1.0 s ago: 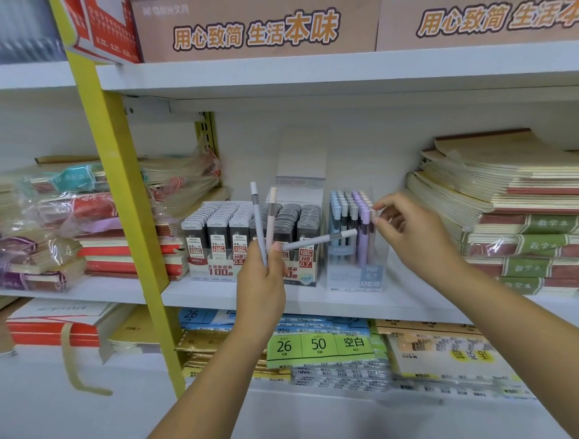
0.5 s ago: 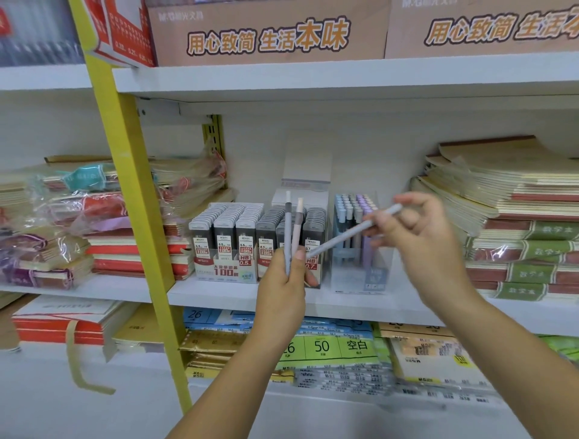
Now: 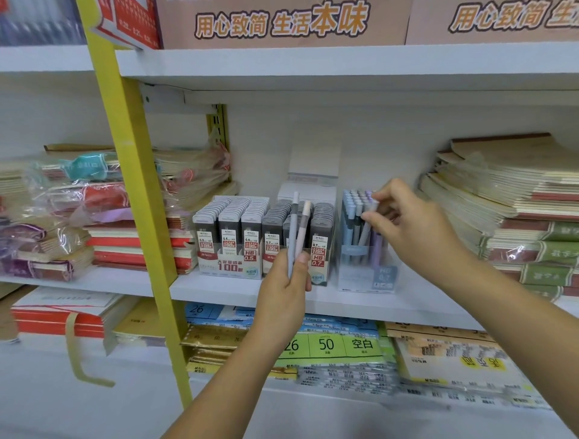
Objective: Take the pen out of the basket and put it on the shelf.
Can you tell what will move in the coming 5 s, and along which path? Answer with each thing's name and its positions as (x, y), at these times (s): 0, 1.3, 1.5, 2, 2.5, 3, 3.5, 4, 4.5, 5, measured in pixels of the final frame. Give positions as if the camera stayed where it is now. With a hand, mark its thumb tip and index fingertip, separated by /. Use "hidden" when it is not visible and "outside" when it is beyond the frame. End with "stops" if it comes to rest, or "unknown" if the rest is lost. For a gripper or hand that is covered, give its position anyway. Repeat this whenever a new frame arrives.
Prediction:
pale pink pen: (301, 235) (359, 238) (406, 209) (405, 222) (395, 233) (396, 232) (390, 242) (390, 242) hidden hidden
pale blue-grey pen: (292, 234) (331, 240) (311, 244) (324, 248) (325, 248) (325, 247) (340, 246) (397, 208) (366, 235) (357, 239)
left hand: (301, 251)/(310, 260) (333, 264)/(349, 273) (317, 264)/(332, 272) (326, 269)/(339, 280) (328, 270)/(339, 280) (328, 267)/(339, 279) (339, 271)/(353, 274) (343, 270)/(341, 237) (341, 277)/(340, 244) (317, 242)/(315, 211)
right hand: (361, 214)/(375, 203) (369, 220)/(380, 202) (417, 189)/(434, 165) (405, 207)/(413, 186) (397, 219)/(397, 197) (399, 217)/(399, 197) (395, 214)/(392, 193) (399, 190)/(420, 173) (361, 216)/(372, 197) (354, 215)/(361, 180)

